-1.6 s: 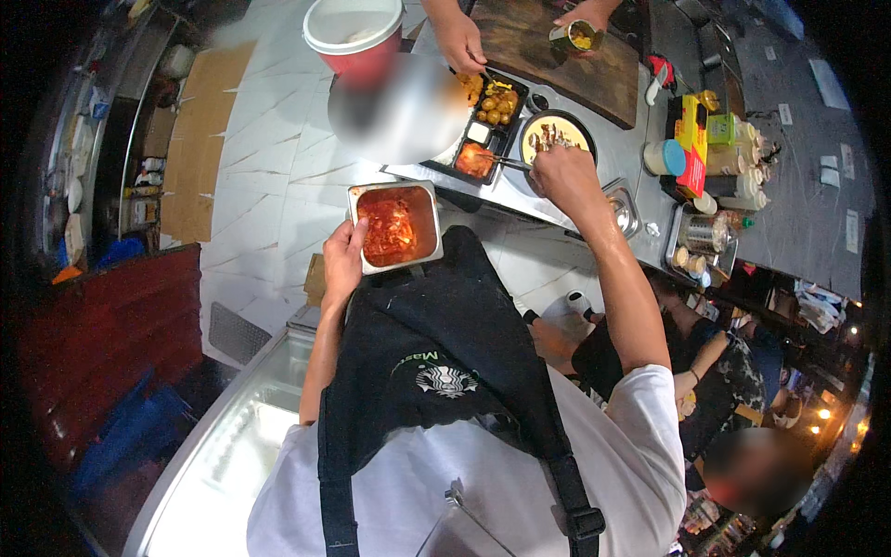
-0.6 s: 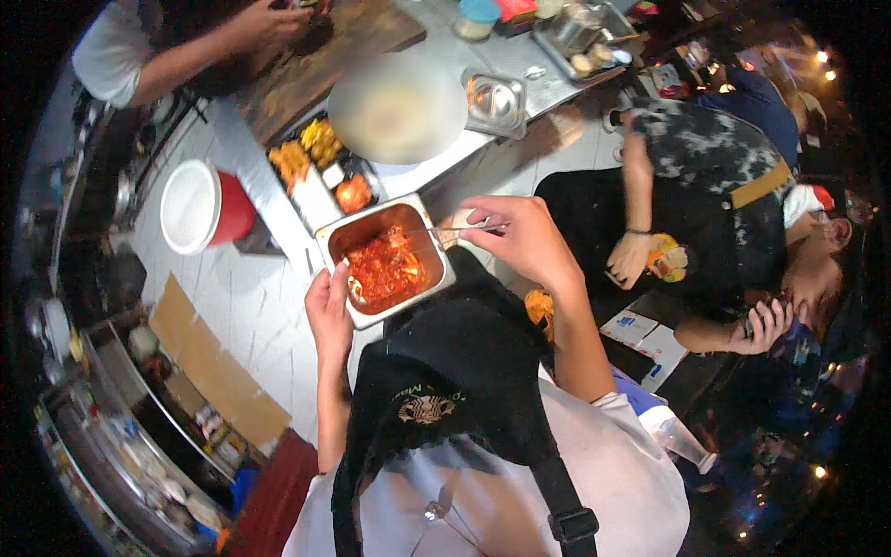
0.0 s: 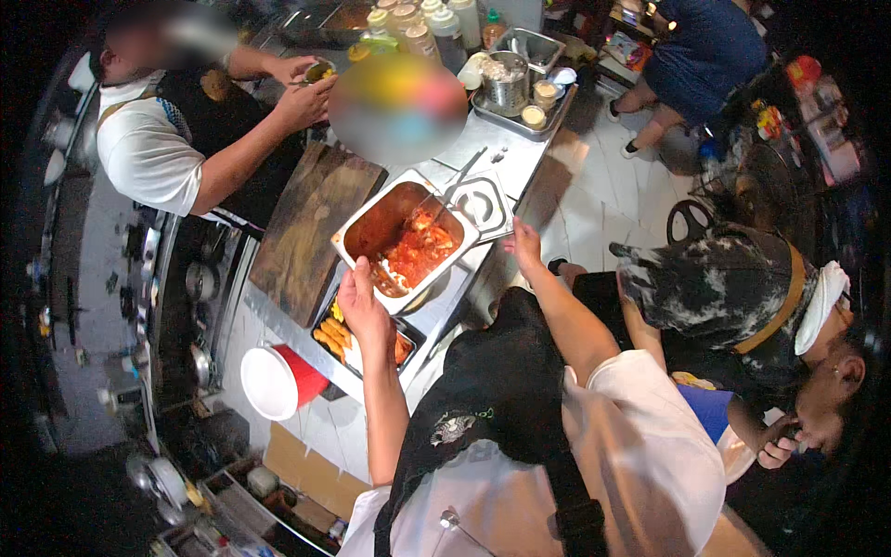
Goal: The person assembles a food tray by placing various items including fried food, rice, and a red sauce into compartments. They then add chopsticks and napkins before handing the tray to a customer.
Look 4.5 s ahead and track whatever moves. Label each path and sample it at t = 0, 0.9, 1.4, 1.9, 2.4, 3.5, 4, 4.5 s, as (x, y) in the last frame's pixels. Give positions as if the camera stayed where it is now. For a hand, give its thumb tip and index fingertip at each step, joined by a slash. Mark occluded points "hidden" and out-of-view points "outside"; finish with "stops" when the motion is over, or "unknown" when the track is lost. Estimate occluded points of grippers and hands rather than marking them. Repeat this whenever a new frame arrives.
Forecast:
square steel pan of kimchi: (405, 242) (492, 158) (493, 144) (501, 132) (505, 133) (497, 117) stops
square steel pan lid: (479, 207) (625, 59) (481, 125) (496, 124) (495, 121) hidden hidden hidden
left hand: (358, 260)/(372, 255) (461, 164)/(471, 165) (468, 166)/(453, 163) (488, 152)/(466, 155) (497, 161)/(483, 168) (563, 411)/(565, 401) (539, 360)/(531, 374) (448, 299)/(445, 301)
right hand: (510, 221)/(510, 227) (657, 96)/(656, 92) (538, 131)/(536, 130) (549, 126)/(550, 130) (560, 113)/(551, 124) (478, 302)/(479, 302) (426, 274)/(433, 278) (422, 271)/(420, 268)

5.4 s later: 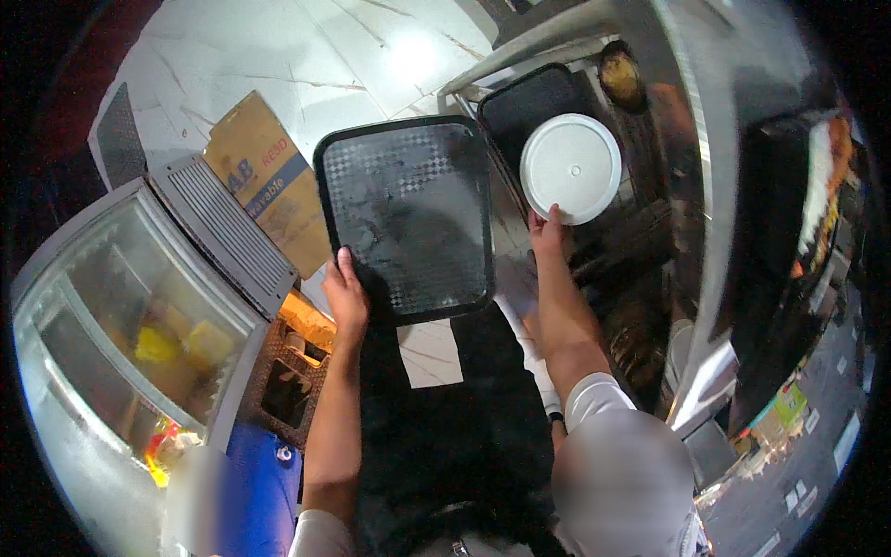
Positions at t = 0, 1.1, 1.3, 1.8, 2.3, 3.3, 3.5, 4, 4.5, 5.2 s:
black serving tray: (405, 220) hidden hidden hidden hidden hidden hidden hidden (656, 442) (624, 527)
white-handled knife: (805, 330) (805, 330) (805, 330) (805, 330) (805, 330) (759, 331) (754, 325) (779, 351) stops
right hand: (559, 200)/(550, 199) (687, 555)/(679, 524) (757, 515)/(754, 479) (787, 452)/(796, 393) (796, 448)/(784, 432) (764, 319)/(758, 322) (762, 314)/(759, 313) (751, 391)/(749, 371) (714, 407)/(725, 358) (727, 402)/(731, 363)

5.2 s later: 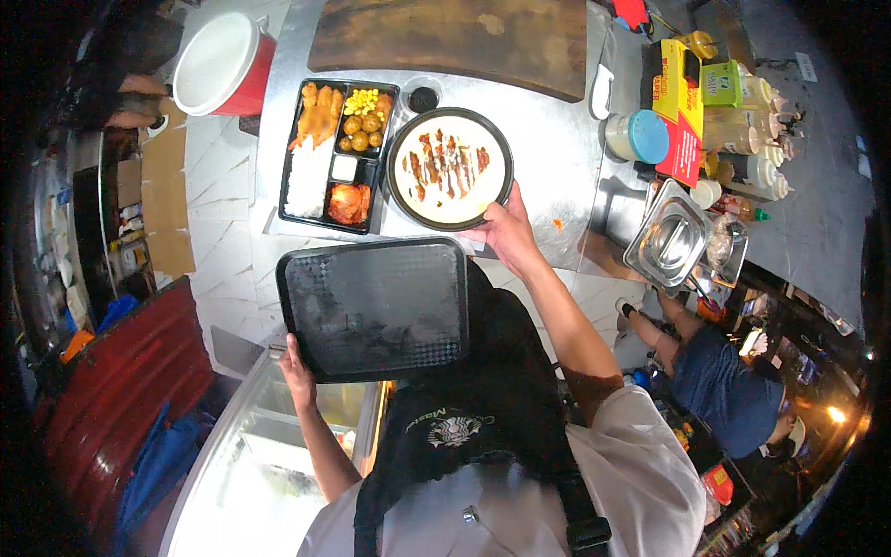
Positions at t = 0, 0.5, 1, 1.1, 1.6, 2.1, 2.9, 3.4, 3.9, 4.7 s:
black serving tray: (373, 309) (424, 291) (475, 254) (475, 241) (475, 212) (478, 208) (449, 198) stops
round black bowl of food: (450, 168) (481, 159) (542, 176) (547, 181) (546, 182) (550, 171) (540, 159) stops
black bento box with food: (338, 155) (338, 155) (338, 155) (338, 155) (338, 155) (338, 155) (338, 155) (327, 150) (323, 147) (320, 165)
left hand: (288, 336)/(303, 357) (330, 313)/(341, 335) (382, 277)/(390, 299) (385, 270)/(393, 293) (383, 237)/(392, 268) (381, 227)/(396, 252) (270, 201)/(271, 196) (297, 162)/(302, 161) (295, 163)/(302, 161) (285, 193)/(291, 188)
right hand: (483, 202)/(493, 172) (519, 197)/(525, 167) (568, 224)/(575, 190) (571, 230)/(576, 196) (562, 231)/(569, 197) (562, 217)/(564, 189) (457, 247)/(451, 244) (397, 230)/(408, 217) (395, 202)/(405, 186) (393, 189)/(401, 190)

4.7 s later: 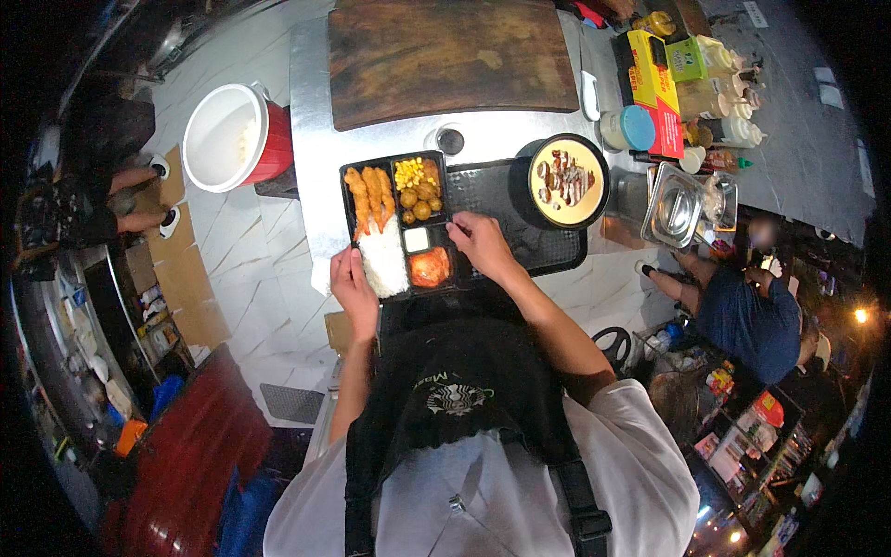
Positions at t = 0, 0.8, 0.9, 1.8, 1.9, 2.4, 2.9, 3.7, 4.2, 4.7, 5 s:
black bento box with food: (400, 227) (441, 234) stops
small cup of dark sauce: (450, 141) (450, 141) (450, 141) (488, 173) (497, 189) (501, 228) (499, 224) (512, 214) (523, 221) stops
left hand: (355, 253)/(356, 246) (392, 254)/(386, 244) (393, 251)/(386, 241) (390, 242)/(393, 236) (389, 242)/(393, 236) (379, 261)/(386, 248) (340, 299)/(349, 287) (393, 349)/(387, 341) (445, 354)/(439, 338) (715, 174)/(714, 164) (703, 167)/(701, 163)
right hand: (451, 227)/(455, 226) (487, 202)/(485, 193) (487, 190)/(484, 178) (502, 190)/(479, 151) (510, 207)/(490, 166) (515, 238)/(500, 210) (514, 224)/(501, 208) (504, 268)/(506, 251) (648, 305)/(646, 316) (705, 179)/(710, 163) (716, 186)/(714, 178)

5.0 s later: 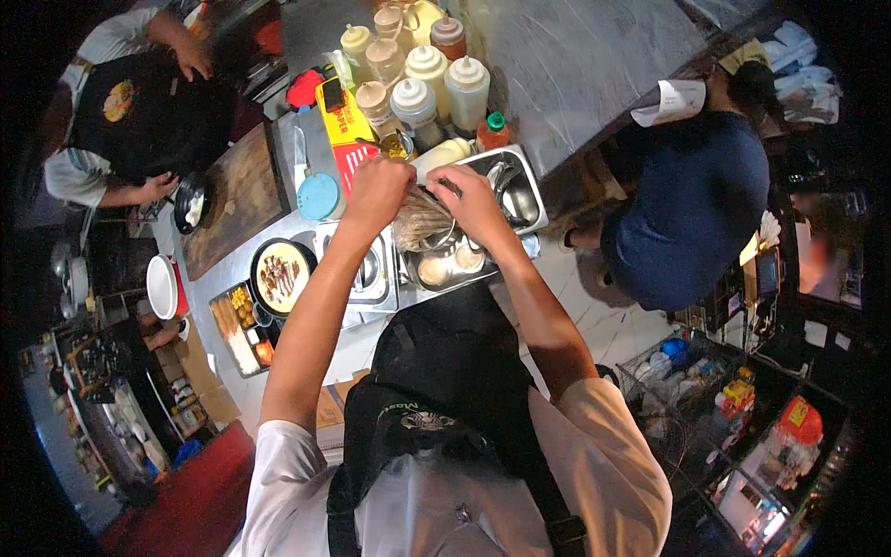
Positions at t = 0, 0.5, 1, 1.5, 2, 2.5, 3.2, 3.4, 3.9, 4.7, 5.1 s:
wrapped wooden chopsticks: hidden (454, 209) (373, 279) (362, 273) (390, 206) (558, 274) (614, 161) (622, 143) (684, 237) (619, 222) (577, 286)
napkin-wrapped utensil: hidden hidden hidden hidden hidden (603, 299) (633, 180) (640, 161) (687, 233) hidden hidden
left hand: (406, 182)/(406, 179) (476, 253)/(471, 257) (396, 300)/(396, 305) (398, 288)/(398, 285) (434, 228)/(432, 216) (567, 304)/(565, 298) (633, 204)/(626, 199) (642, 185)/(635, 181) (686, 255)/(676, 245) (636, 253)/(588, 224) (596, 288)/(554, 267)
right hand: (432, 191)/(433, 182) (456, 212)/(468, 170) (520, 211)/(524, 200) (485, 184)/(504, 160) (497, 182)/(498, 174) (623, 308)/(635, 295) (705, 478)/(712, 437) (723, 479)/(729, 454) (757, 403)/(754, 399) (756, 253)/(754, 255) (748, 221)/(751, 226)

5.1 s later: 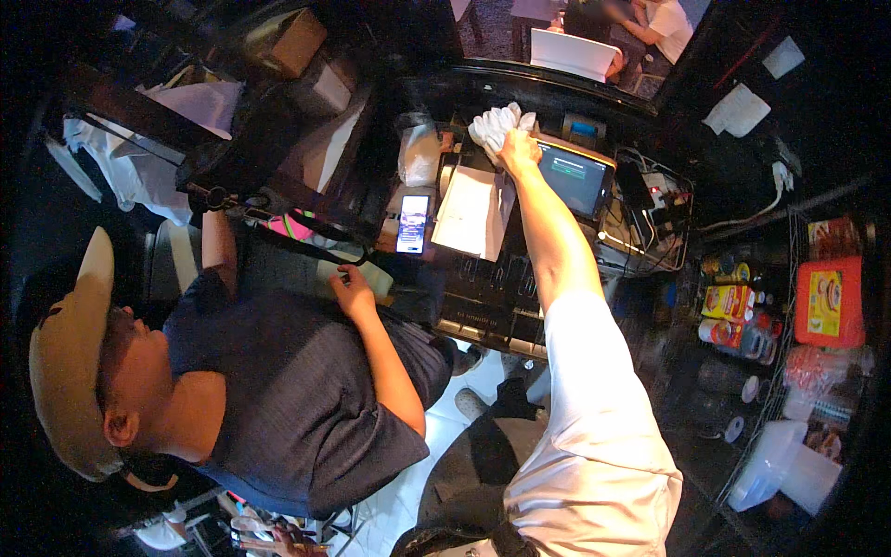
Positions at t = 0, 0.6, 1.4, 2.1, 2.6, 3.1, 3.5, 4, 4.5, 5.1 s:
wrapped wooden chopsticks: (258, 540) (292, 525) (267, 551) outside outside (326, 533) stops
napkin-wrapped utensil: hidden (281, 514) (255, 552) outside outside (328, 546) (324, 541) stops
napkin-wrapped utensil: hidden (618, 245) (260, 527) outside outside (331, 544) stops
left hand: (276, 530)/(275, 519) (297, 517)/(297, 504) (263, 555)/(263, 546) outside outside (326, 549)/(328, 546) (324, 551)/(315, 542) outside outside outside
right hand: (490, 149)/(506, 140) (604, 298)/(595, 255) (279, 540)/(278, 536) outside outside (333, 552)/(335, 552) (326, 547)/(329, 549) (337, 545)/(339, 540) (336, 535)/(339, 530) (337, 536)/(339, 532)

